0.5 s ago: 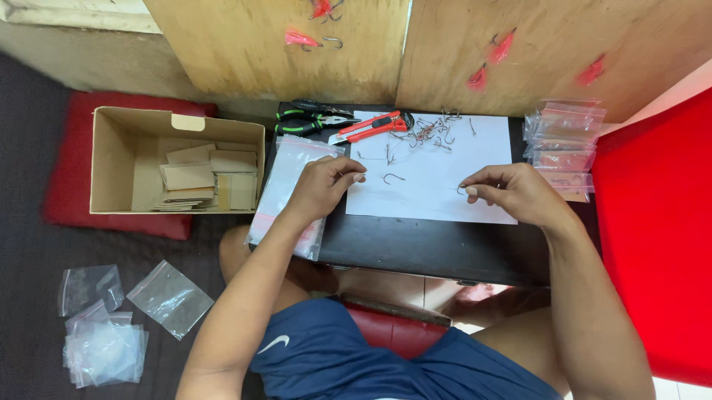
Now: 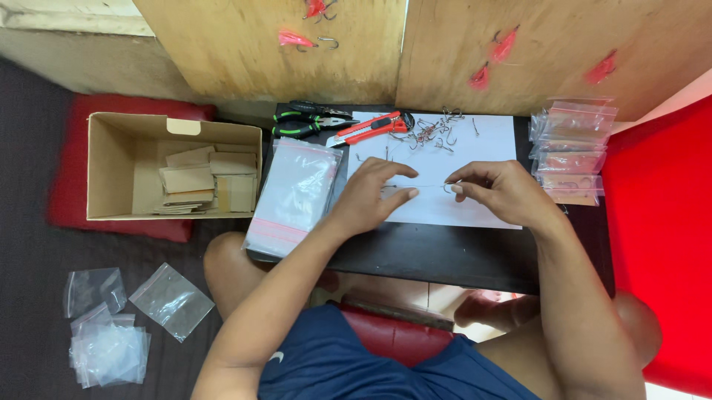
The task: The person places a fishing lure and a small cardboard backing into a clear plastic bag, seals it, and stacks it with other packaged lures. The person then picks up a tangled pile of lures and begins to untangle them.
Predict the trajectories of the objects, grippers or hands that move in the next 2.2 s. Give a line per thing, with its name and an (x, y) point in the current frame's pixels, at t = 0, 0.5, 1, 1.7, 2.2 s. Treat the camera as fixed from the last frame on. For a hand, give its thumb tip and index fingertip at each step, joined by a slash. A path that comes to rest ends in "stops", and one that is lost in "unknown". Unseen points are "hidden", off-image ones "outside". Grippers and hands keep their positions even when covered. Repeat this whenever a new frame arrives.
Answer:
metal fishing hook: (451, 187) (473, 184) (467, 189) (473, 170) (469, 173)
metal fishing hook: (390, 187) (434, 176) (428, 175) (428, 173) (427, 180)
left hand: (414, 191)/(415, 176) (429, 180)/(429, 186) (421, 178)/(422, 185) (422, 178)/(422, 186) (420, 186)/(429, 170)
right hand: (458, 189)/(449, 183) (468, 194)/(461, 170) (478, 188)/(473, 180) (488, 170)/(489, 170) (482, 174)/(482, 173)

